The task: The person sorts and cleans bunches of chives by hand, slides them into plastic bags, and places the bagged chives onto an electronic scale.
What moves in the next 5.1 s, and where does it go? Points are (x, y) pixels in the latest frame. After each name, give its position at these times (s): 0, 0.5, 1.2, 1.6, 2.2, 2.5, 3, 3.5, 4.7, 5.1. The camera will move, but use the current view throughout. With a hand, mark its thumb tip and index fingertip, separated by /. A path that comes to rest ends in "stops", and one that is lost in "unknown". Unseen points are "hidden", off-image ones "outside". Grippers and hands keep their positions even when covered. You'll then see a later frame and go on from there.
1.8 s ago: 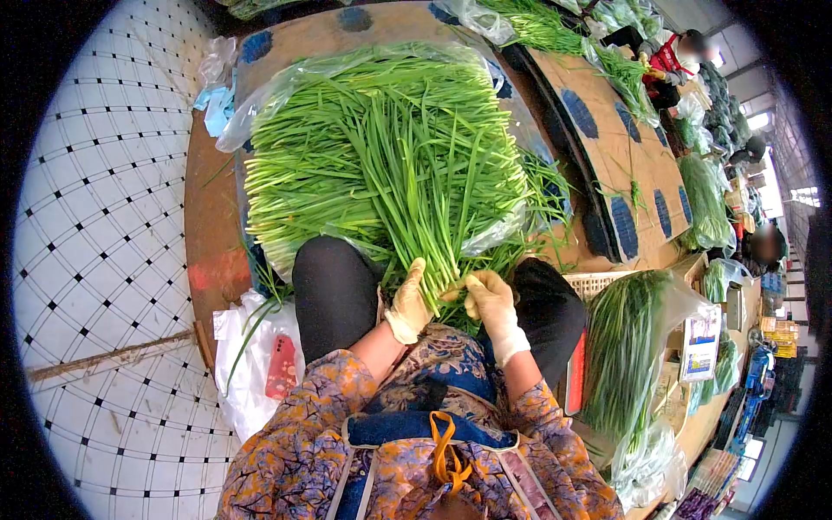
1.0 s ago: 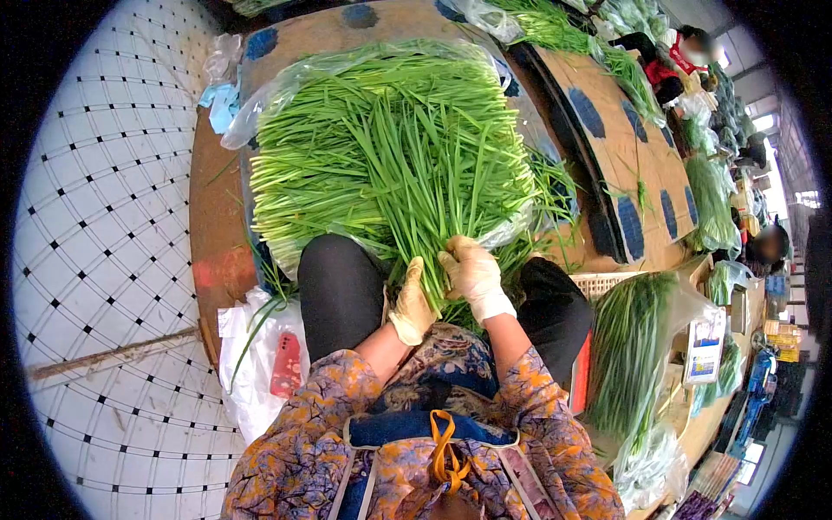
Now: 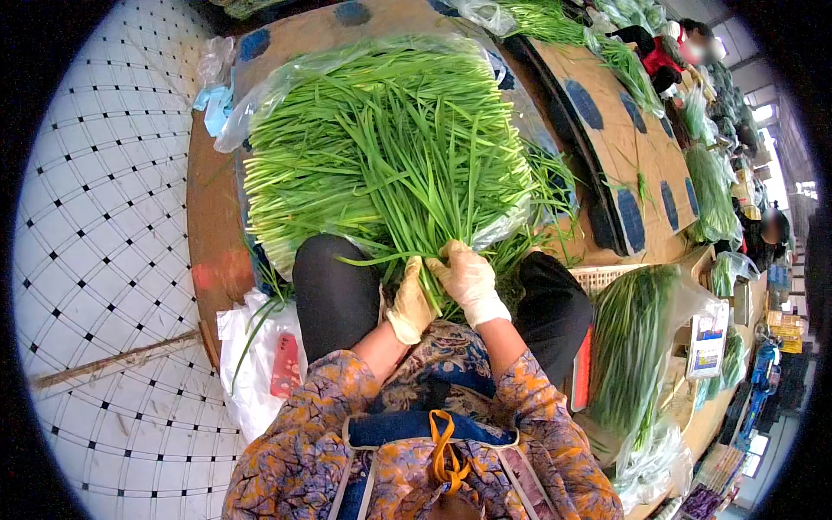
left hand: (410, 258)/(434, 254) (435, 258)/(448, 259) (443, 269)/(451, 266) (429, 258)/(443, 255) (412, 249)/(442, 244) (416, 251)/(437, 247) (434, 262)/(440, 262) (411, 256)/(431, 252) (441, 276)/(437, 260) (409, 257)/(443, 254)
right hand: (436, 258)/(448, 254) (457, 298)/(455, 291) (437, 302)/(428, 296) (535, 266)/(526, 264) (447, 262)/(460, 254) (441, 248)/(449, 249) (525, 278)/(516, 278) (454, 251)/(449, 256) (485, 279)/(496, 265) (453, 259)/(444, 259)

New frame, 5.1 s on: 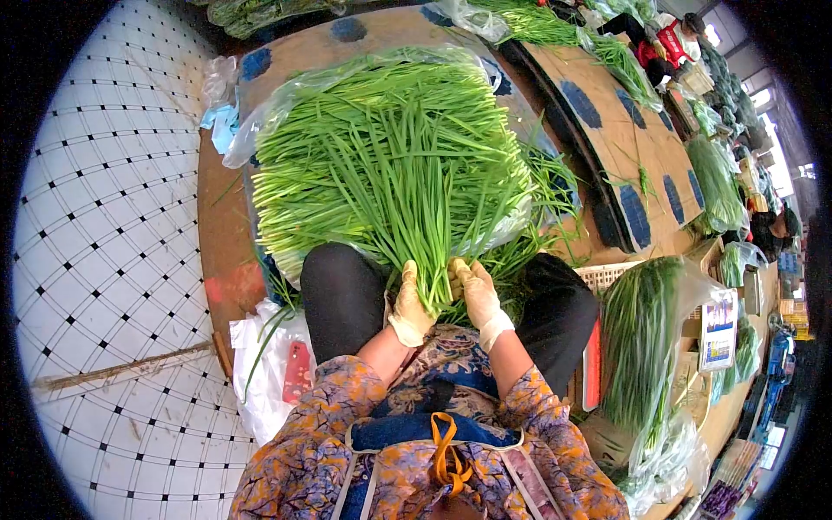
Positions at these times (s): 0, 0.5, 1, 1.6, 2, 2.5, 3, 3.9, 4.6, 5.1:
bunch of green chives: (417, 216) (399, 212) (396, 208) (391, 209) (401, 199) (456, 226) (459, 215) (659, 257) (655, 331) (655, 331)
left hand: (412, 261)/(445, 257) (433, 270)/(444, 256) (425, 260)/(440, 253) (433, 268)/(437, 259) (441, 274)/(436, 265) (459, 307)/(453, 293) (492, 347)/(478, 322) (678, 282)/(699, 266) (697, 337)/(711, 335) (491, 303)/(493, 286)
right hand: (454, 261)/(447, 262) (433, 297)/(436, 262) (455, 325)/(452, 324) (469, 234)/(461, 233) (495, 278)/(527, 252) (461, 271)/(438, 268) (471, 316)/(453, 278) (680, 357)/(705, 337) (684, 382)/(696, 370) (537, 307)/(547, 273)

